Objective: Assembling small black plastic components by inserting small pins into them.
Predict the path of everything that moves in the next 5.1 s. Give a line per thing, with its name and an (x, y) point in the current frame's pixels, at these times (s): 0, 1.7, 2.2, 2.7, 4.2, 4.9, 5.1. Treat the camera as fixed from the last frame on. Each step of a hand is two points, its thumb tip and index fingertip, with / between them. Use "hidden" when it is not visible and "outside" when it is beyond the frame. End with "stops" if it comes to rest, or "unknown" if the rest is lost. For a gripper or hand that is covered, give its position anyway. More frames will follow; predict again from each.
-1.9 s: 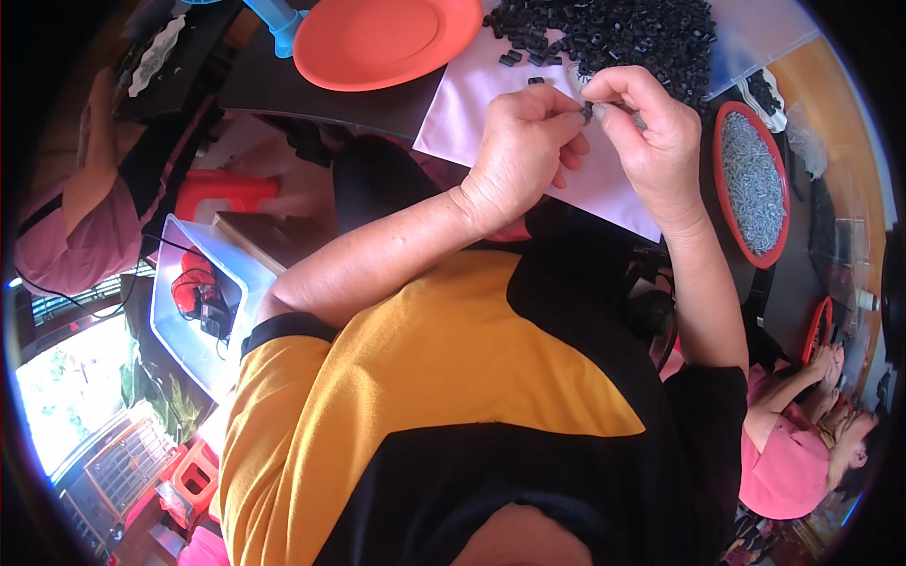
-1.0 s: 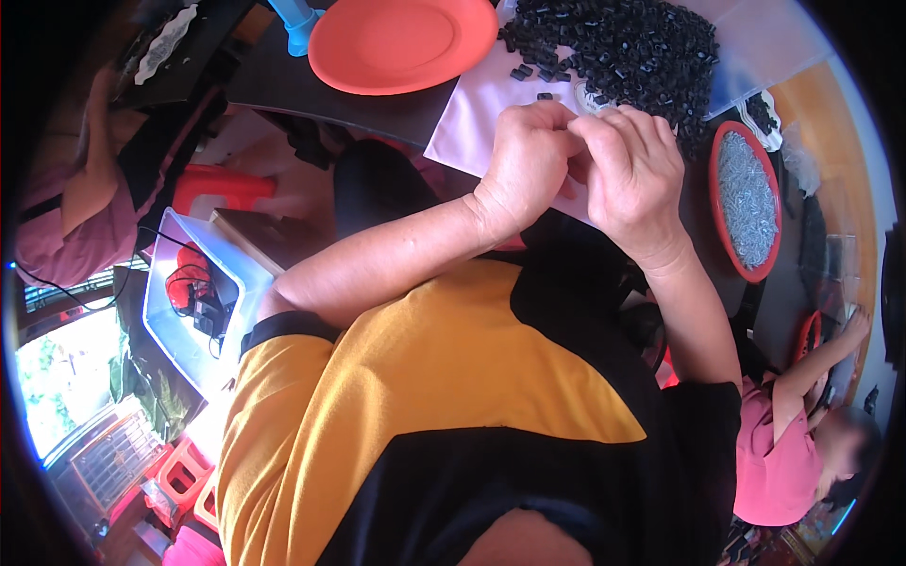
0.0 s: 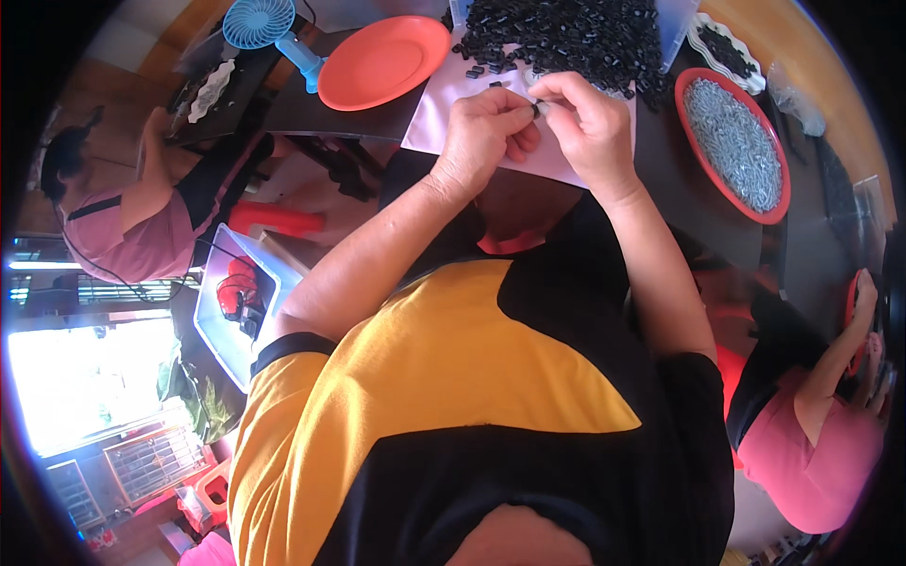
small black plastic housing: (535, 109) (548, 134) (547, 136) (552, 141) (484, 51) (512, 83) (523, 89)
small black plastic insert: hidden hidden hidden hidden (500, 120) (529, 81) (529, 80)
left hand: (529, 111)/(532, 117) (533, 140)/(545, 142) (535, 146)/(547, 142) (539, 146)/(546, 142) (475, 56)/(487, 59) (501, 83)/(513, 87) (513, 92)/(525, 97)

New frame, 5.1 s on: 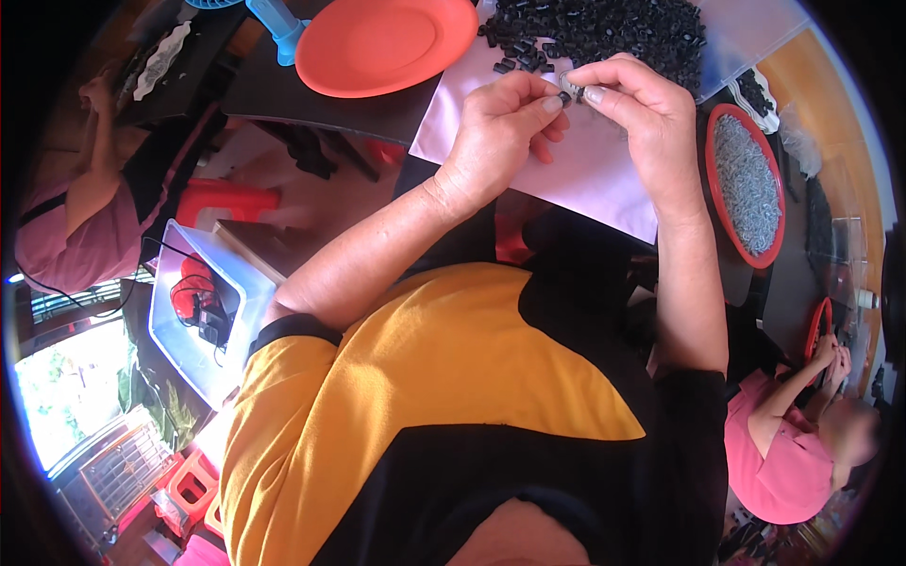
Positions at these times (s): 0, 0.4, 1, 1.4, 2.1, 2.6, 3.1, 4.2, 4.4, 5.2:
small black plastic housing: (563, 98) (569, 107) (572, 105) (571, 105) (570, 106) (571, 105) hidden (417, 9) stops
left hand: (553, 100)/(562, 105) (557, 110)/(565, 112) (560, 109)/(566, 114) (561, 115)/(565, 122) (562, 113)/(564, 116) (563, 114)/(565, 118) (553, 110)/(563, 113) (570, 116)/(572, 104) (579, 117)/(577, 104) (517, 91)/(519, 81)
right hand: (598, 92)/(583, 79) (580, 96)/(563, 82) (596, 98)/(566, 80) (589, 106)/(565, 102) (583, 98)/(568, 79) (590, 102)/(566, 86) (563, 120)/(548, 93) (631, 109)/(632, 97) (625, 119)/(623, 105) (618, 110)/(612, 101)

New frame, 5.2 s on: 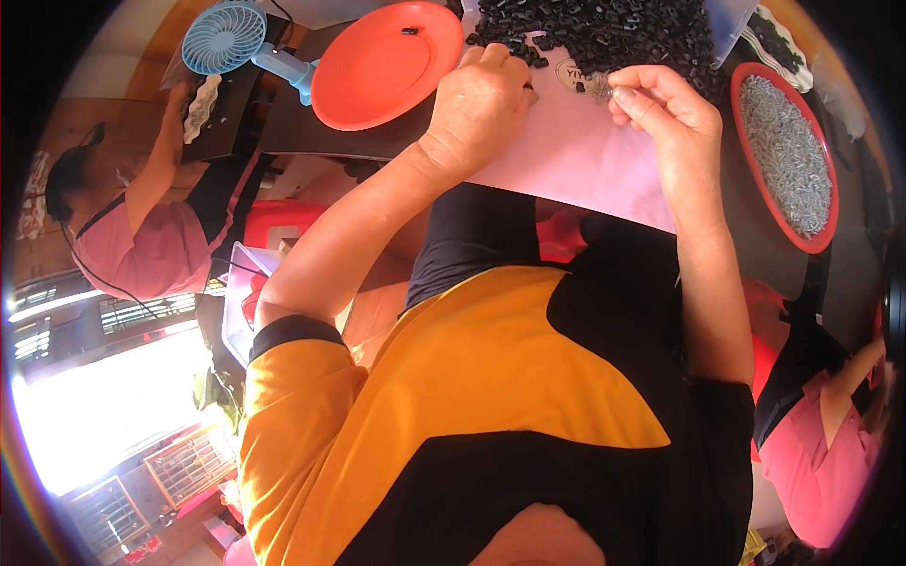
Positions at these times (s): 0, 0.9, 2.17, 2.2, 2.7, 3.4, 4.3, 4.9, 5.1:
small black plastic housing: (528, 86) (544, 94) (583, 107) (581, 105) (538, 75) (543, 34) (569, 85) stops
left hand: (524, 91)/(523, 80) (536, 100)/(533, 89) (580, 110)/(591, 115) (575, 108)/(586, 113) (523, 78)/(541, 85) (529, 42)/(542, 40) (559, 91)/(566, 98) stops
right hand: (620, 91)/(613, 83) (617, 99)/(611, 93) (597, 118)/(589, 97) (601, 112)/(593, 91) (603, 83)/(591, 74) (552, 103)/(543, 93) (571, 68)/(560, 68) (572, 72)/(560, 73) (574, 74)/(562, 71)

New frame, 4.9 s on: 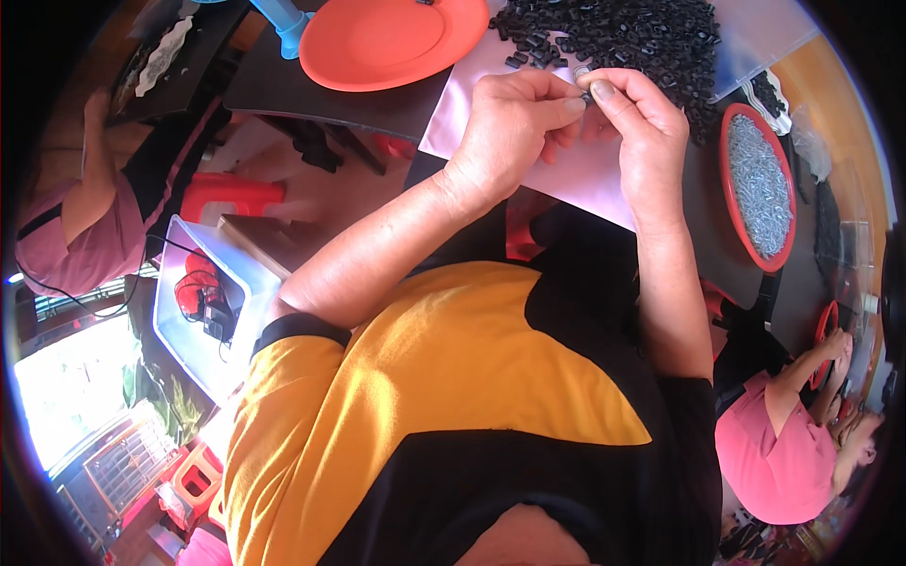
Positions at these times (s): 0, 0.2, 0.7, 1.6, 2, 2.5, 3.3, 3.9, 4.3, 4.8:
left hand: (577, 102)/(581, 109) (577, 97)/(577, 107) (576, 102)/(581, 111) (576, 108)/(583, 116) (577, 111)/(582, 118) (579, 118)/(582, 122) (562, 106)/(575, 112) (548, 105)/(561, 114) (555, 123)/(566, 125) (509, 76)/(517, 85)
right hand: (597, 81)/(583, 79) (598, 84)/(584, 78) (593, 91)/(587, 83) (601, 98)/(590, 77) (613, 105)/(590, 82) (614, 109)/(589, 89) (579, 117)/(563, 91) (565, 120)/(559, 95) (563, 131)/(563, 107) (591, 126)/(592, 82)

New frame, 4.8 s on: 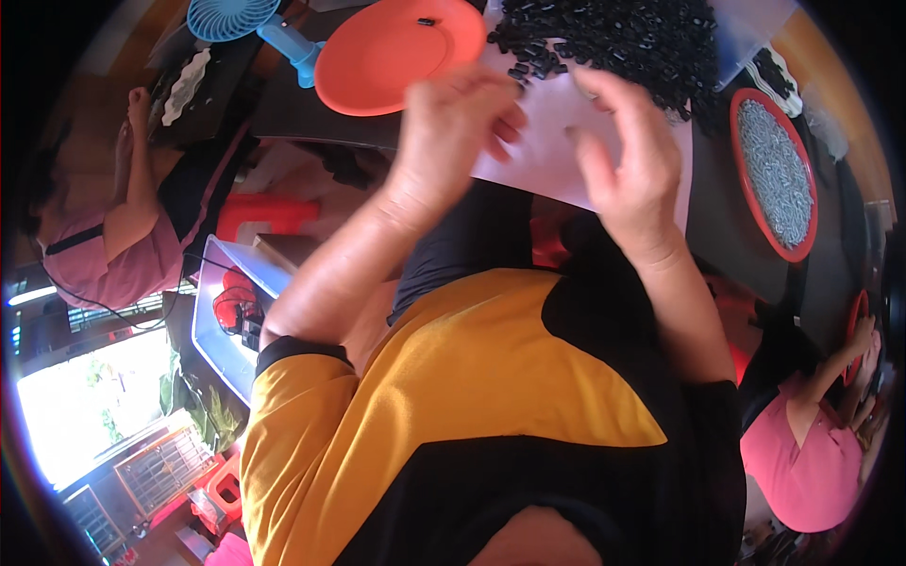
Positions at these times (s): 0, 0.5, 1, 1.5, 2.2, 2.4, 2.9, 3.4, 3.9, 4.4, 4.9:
small black plastic housing: hidden hidden hidden hidden hidden (619, 124) (611, 129) (572, 114) (571, 120) (568, 120) (554, 102)
left hand: (510, 89)/(520, 96) (539, 79)/(552, 69) (629, 141)/(626, 134) (627, 126)/(623, 132) (581, 105)/(590, 100) (610, 125)/(610, 123) (605, 126)/(613, 135) (565, 115)/(572, 121) (559, 125)/(564, 129) (558, 131)/(563, 129) (541, 104)/(551, 109)
right hand: (595, 129)/(587, 85) (665, 118)/(660, 101) (673, 126)/(671, 109) (643, 134)/(638, 120) (640, 128)/(637, 118) (637, 129)/(633, 118) (625, 144)/(620, 124) (591, 124)/(581, 108) (565, 40)/(553, 34) (576, 55)/(568, 52) (570, 60)/(563, 56)

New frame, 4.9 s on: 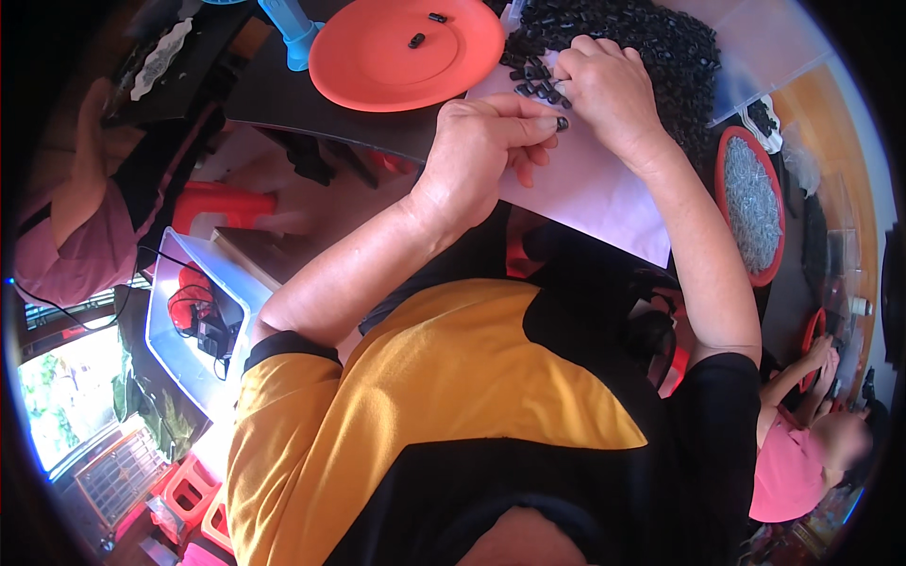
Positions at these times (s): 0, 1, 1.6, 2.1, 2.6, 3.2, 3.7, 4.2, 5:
small black plastic housing: (562, 123) (594, 139) (592, 147) (581, 151) (585, 149) hidden hidden (540, 117) (411, 36)
left hand: (549, 123)/(556, 129) (580, 138)/(583, 138) (581, 147)/(582, 146) (571, 152)/(571, 147) (577, 153)/(577, 155) (568, 154)/(570, 158) (553, 151)/(568, 142) (518, 109)/(529, 116) (598, 150)/(607, 138)
right hand: (572, 78)/(565, 74) (610, 135)/(610, 132) (603, 150)/(600, 142) (594, 148)/(589, 130) (610, 143)/(590, 126) (578, 152)/(576, 146) (557, 162)/(561, 136) (570, 149)/(571, 118) (641, 148)/(635, 137)

